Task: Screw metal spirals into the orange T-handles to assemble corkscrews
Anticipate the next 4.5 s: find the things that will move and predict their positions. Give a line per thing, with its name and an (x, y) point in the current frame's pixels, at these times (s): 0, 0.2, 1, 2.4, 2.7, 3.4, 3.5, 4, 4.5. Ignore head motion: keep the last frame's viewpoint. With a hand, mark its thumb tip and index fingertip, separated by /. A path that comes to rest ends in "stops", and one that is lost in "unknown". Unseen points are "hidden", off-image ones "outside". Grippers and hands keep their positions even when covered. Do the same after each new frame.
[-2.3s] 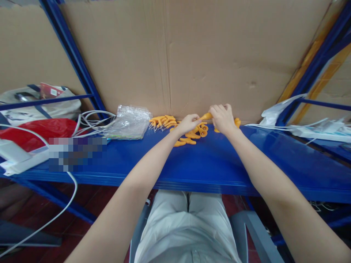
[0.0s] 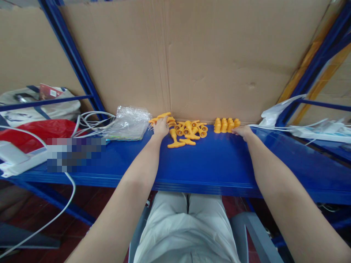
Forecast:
orange T-handle with metal spiral: (176, 145) (176, 145) (176, 145) (176, 145) (175, 144) (172, 116) (174, 116) (176, 116) (179, 112)
orange corkscrew sleeve: (173, 134) (173, 134) (173, 134) hidden (173, 136) (192, 120) (195, 118) (198, 117) (199, 116)

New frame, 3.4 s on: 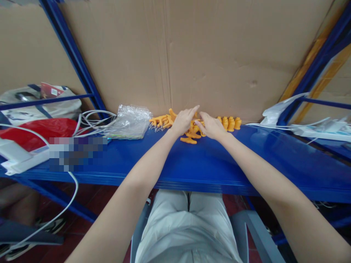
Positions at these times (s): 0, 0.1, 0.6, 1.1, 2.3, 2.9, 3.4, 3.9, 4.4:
orange T-handle with metal spiral: (173, 115) (175, 115) (177, 115) (180, 110) (181, 113) (185, 114) (197, 118) (195, 120) (191, 123)
orange corkscrew sleeve: (193, 118) (196, 117) (199, 116) (199, 114) (201, 116) (201, 118) (204, 117) (203, 117) (200, 122)
left hand: (190, 118)/(197, 106) (194, 118)/(201, 108) (194, 119)/(202, 111) (187, 115)/(194, 114) (189, 119)/(193, 117) (195, 121)/(196, 121) (199, 118)/(199, 123) (205, 113)/(200, 124) (202, 119)/(194, 127)
right hand: (195, 120)/(195, 113) (196, 120)/(196, 112) (198, 120)/(197, 114) (200, 117)/(201, 113) (202, 119)/(200, 113) (204, 118)/(199, 118) (206, 116)/(200, 118) (205, 116)/(199, 117) (202, 123)/(198, 123)

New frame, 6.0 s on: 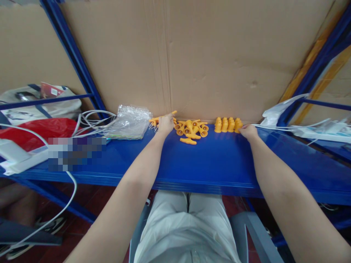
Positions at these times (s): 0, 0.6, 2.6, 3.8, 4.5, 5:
left hand: (171, 119)/(174, 116) (171, 127)/(173, 119) (176, 124)/(181, 122) (196, 121)/(202, 118) (173, 122)/(174, 124) unknown
right hand: (238, 131)/(238, 130) (234, 131)/(234, 132) (223, 123)/(224, 124) (201, 111)/(195, 117) (202, 122)/(202, 120) (201, 122)/(202, 121)

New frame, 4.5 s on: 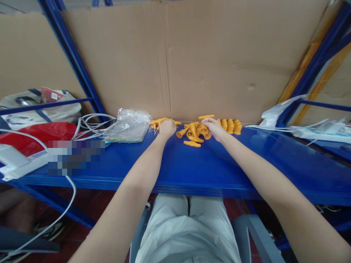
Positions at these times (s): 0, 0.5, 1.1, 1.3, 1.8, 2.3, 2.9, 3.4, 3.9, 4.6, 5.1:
orange T-handle with metal spiral: (206, 117) (205, 117) (204, 117) (202, 115) (198, 112) (191, 114) (186, 118) (195, 123) (197, 123) (184, 117) (172, 116)
orange corkscrew sleeve: (208, 126) (208, 126) (208, 125) (208, 124) (206, 121) (204, 123) (201, 123) (202, 120) (203, 121) (227, 116) (221, 133)
right hand: (202, 123)/(202, 122) (201, 123)/(201, 123) (200, 123)/(200, 122) (202, 124)/(200, 116) (202, 122)/(201, 120) (199, 125)/(196, 118) (201, 125)/(198, 124) (207, 120)/(199, 119) (206, 122)/(199, 120) (223, 117)/(225, 116) (220, 129)/(222, 133)

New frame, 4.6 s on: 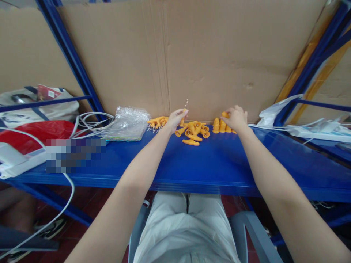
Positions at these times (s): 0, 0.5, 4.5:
orange T-handle with metal spiral: (183, 115) (170, 115) hidden
orange corkscrew sleeve: (225, 115) (220, 132) (219, 131)
left hand: (189, 111)/(188, 112) (174, 115)/(174, 112) (174, 130)/(178, 131)
right hand: (221, 116)/(224, 114) (218, 128)/(221, 132) (213, 133)/(216, 128)

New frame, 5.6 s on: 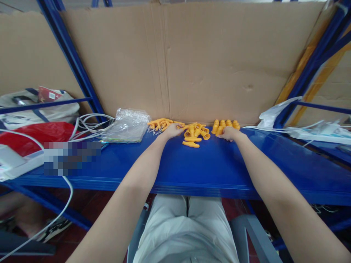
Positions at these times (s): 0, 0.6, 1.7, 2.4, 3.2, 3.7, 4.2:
orange T-handle with metal spiral: hidden (169, 124) (182, 115) (182, 122) (183, 116) (183, 119) (184, 122)
orange corkscrew sleeve: (180, 129) (185, 116) (200, 128) stops
left hand: (182, 130)/(182, 128) (185, 119)/(185, 110) (200, 125)/(205, 117) (187, 127)/(189, 129) (189, 124)/(193, 125) (192, 127)/(193, 128) (192, 127)/(194, 128)
right hand: (214, 135)/(217, 129) (207, 130)/(209, 133) (198, 125)/(202, 120) (199, 132)/(199, 127) (196, 128)/(195, 125) (199, 127)/(198, 125) (199, 127)/(198, 124)

